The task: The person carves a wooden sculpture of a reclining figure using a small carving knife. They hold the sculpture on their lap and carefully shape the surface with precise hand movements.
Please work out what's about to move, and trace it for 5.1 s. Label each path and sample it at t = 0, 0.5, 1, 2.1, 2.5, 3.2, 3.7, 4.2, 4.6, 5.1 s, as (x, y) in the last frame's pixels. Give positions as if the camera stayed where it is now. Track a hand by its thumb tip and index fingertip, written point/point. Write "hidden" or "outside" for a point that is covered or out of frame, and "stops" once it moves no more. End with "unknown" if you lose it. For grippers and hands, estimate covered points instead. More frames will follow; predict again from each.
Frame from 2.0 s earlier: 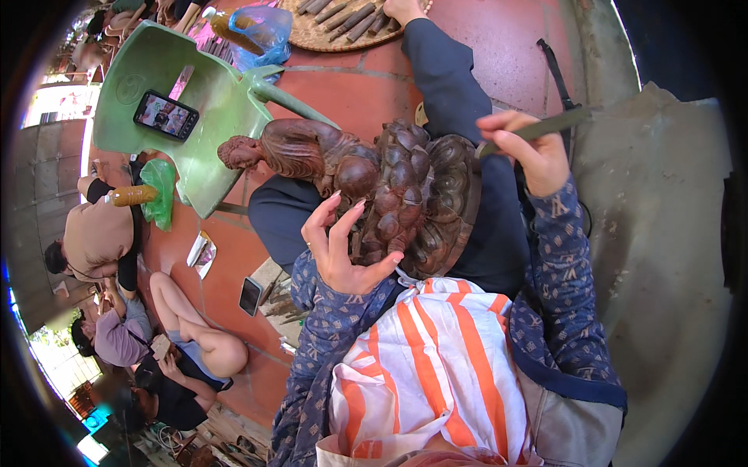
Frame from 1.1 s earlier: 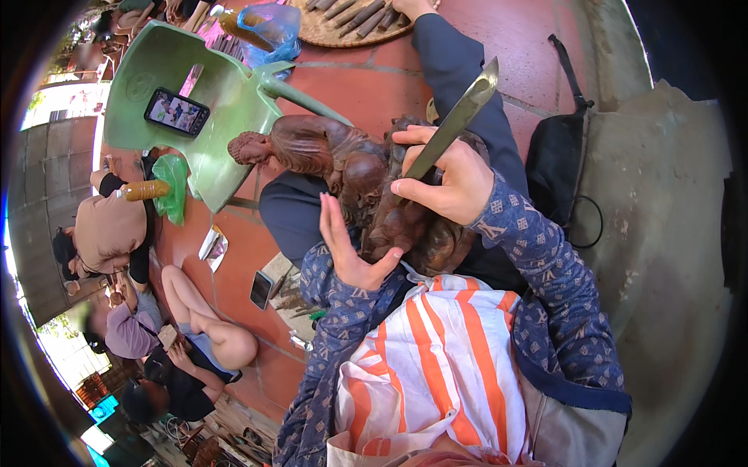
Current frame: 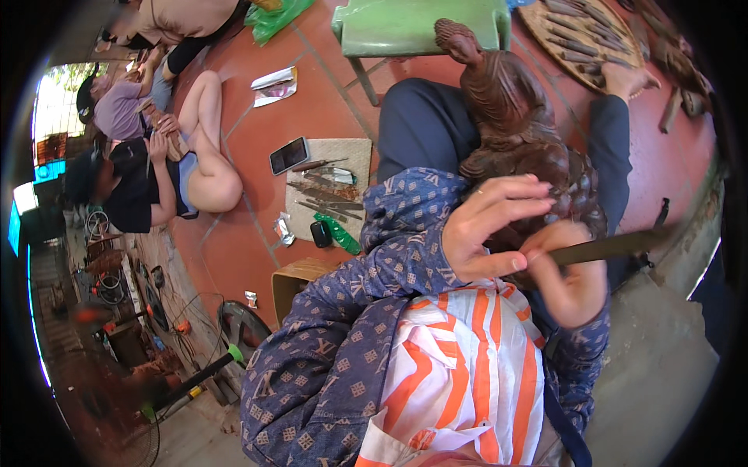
dark wooden Buddha sculpture: (526, 158) (520, 157) (518, 162) (548, 168) (546, 164) (535, 168) (547, 171) stops
wide flat metal chisel: (598, 249) (308, 158) (328, 189) hidden hidden hidden hidden hidden hidden hidden
long tapered metal chisel: hidden hidden hidden (389, 137) (590, 305) (613, 278) (609, 262) (624, 250) (620, 256) (620, 255)
left hand: (520, 265)/(538, 206) (307, 155)/(314, 152) (317, 196)/(323, 194) (390, 148)/(398, 152) (536, 263)/(539, 240) (520, 246)/(536, 150) unknown
right hand: (533, 259)/(536, 259) (508, 271)/(506, 248) (522, 268)/(522, 250) (540, 273)/(543, 246) (556, 271)/(556, 263) (590, 240)/(585, 241) (574, 224)/(573, 222) (584, 217)/(581, 216) (577, 222)/(578, 216) (577, 223)/(578, 219)

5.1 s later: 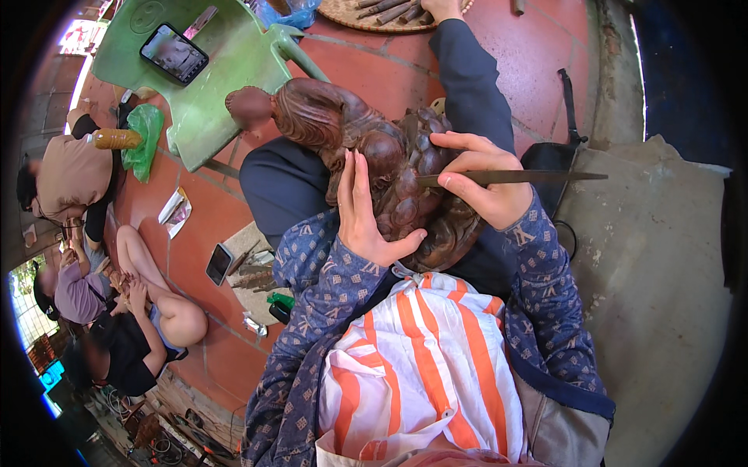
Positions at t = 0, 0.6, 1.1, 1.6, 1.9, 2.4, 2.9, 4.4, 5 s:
long tapered metal chisel: (512, 176) (506, 175) (509, 178) (511, 163) (526, 141) (499, 129) (528, 133) (449, 245) (451, 245)
right hand: (442, 183)/(444, 176) (439, 184)/(440, 176) (439, 187)/(439, 177) (445, 177)/(443, 168) (473, 149)/(475, 156) (431, 165)/(436, 162) (483, 136)/(479, 147) (420, 222)/(426, 207) (422, 228)/(430, 209)

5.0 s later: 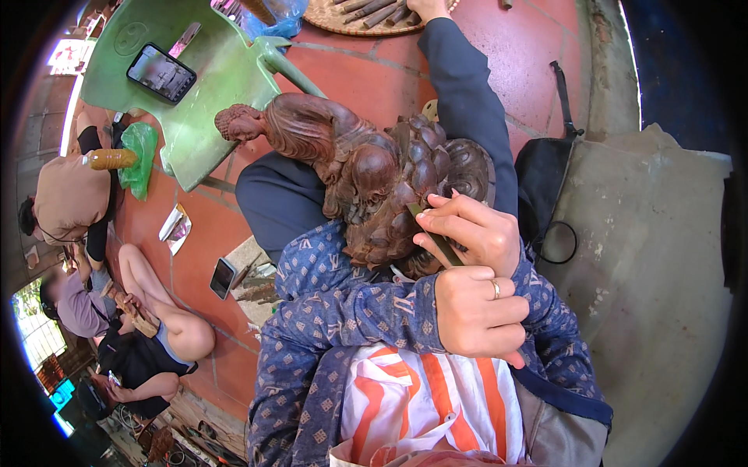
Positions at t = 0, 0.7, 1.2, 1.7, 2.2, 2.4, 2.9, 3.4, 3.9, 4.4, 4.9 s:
long tapered metal chisel: (450, 255) (447, 243) (449, 241) (449, 249) (550, 241) (527, 248) (517, 228) (513, 250) (496, 261) (495, 269) (501, 264)
left hand: (507, 346)/(495, 327) (517, 348)/(495, 318) (517, 349)/(495, 319) (509, 354)/(501, 319) (406, 261)/(395, 219) (403, 249)/(365, 189) (401, 240)/(374, 196) (407, 250)/(376, 198) (415, 251)/(368, 195) (417, 254)/(372, 197) (423, 251)/(379, 200)
right hand: (420, 238)/(426, 219) (415, 228)/(423, 208) (419, 230)/(426, 208) (418, 241)/(423, 220) (506, 211)/(504, 204) (480, 227)/(486, 214) (478, 200)/(474, 198) (449, 246)/(453, 236) (425, 254)/(428, 246) (421, 257)/(426, 250) (426, 254)/(431, 247)

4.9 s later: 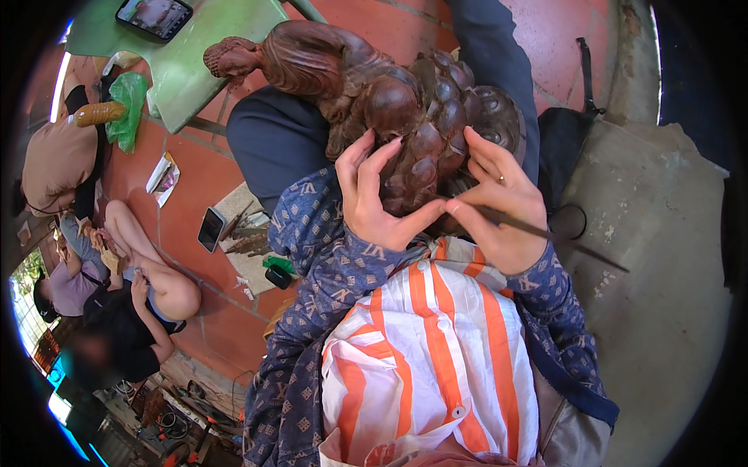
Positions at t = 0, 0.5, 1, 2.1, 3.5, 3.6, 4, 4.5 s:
long tapered metal chisel: (532, 230) (534, 219) (526, 232) (535, 197) (518, 244) (510, 242) (520, 232) (520, 232)
right hand: (448, 209)/(455, 201) (447, 206)/(454, 198) (443, 209)/(451, 197) (446, 198)/(456, 186) (467, 218)/(469, 212) (456, 219)/(458, 213) (459, 215)/(461, 210) (454, 209)/(456, 206)

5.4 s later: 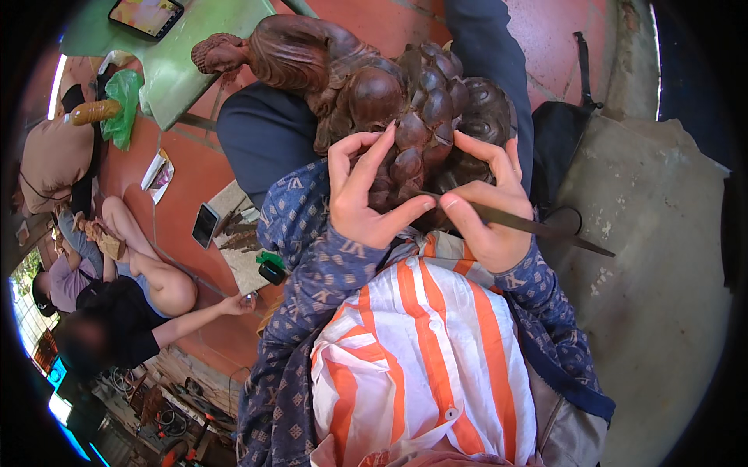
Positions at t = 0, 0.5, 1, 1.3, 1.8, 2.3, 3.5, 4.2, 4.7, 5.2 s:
long tapered metal chisel: (518, 222) (518, 215) (519, 220) (520, 216) (513, 219) (519, 216) (521, 209) (531, 204) (530, 192) (523, 153)
right hand: (450, 199)/(453, 199) (447, 196)/(449, 195) (450, 197)/(453, 200) (453, 194)/(454, 198) (447, 193)/(447, 193) (456, 191)/(457, 194) (453, 189)/(453, 191) (474, 183)/(470, 187) (442, 191)/(449, 175) (434, 180)/(437, 164)

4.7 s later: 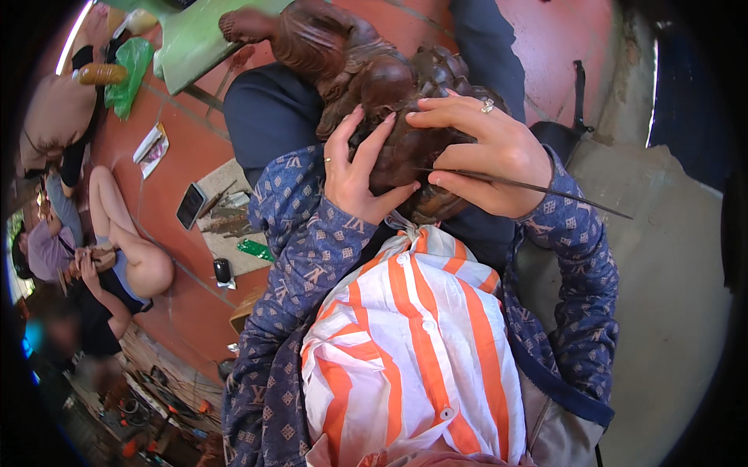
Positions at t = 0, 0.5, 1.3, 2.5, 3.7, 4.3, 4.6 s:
long tapered metal chisel: (524, 186) (521, 148) (522, 146) (514, 130) (520, 129) (514, 136) (550, 148)
right hand: (442, 179)/(450, 164) (435, 167)/(440, 152) (437, 167)/(443, 159) (430, 166)/(438, 153) (436, 164)/(437, 154) (437, 172)/(436, 160) (484, 151)/(484, 146)

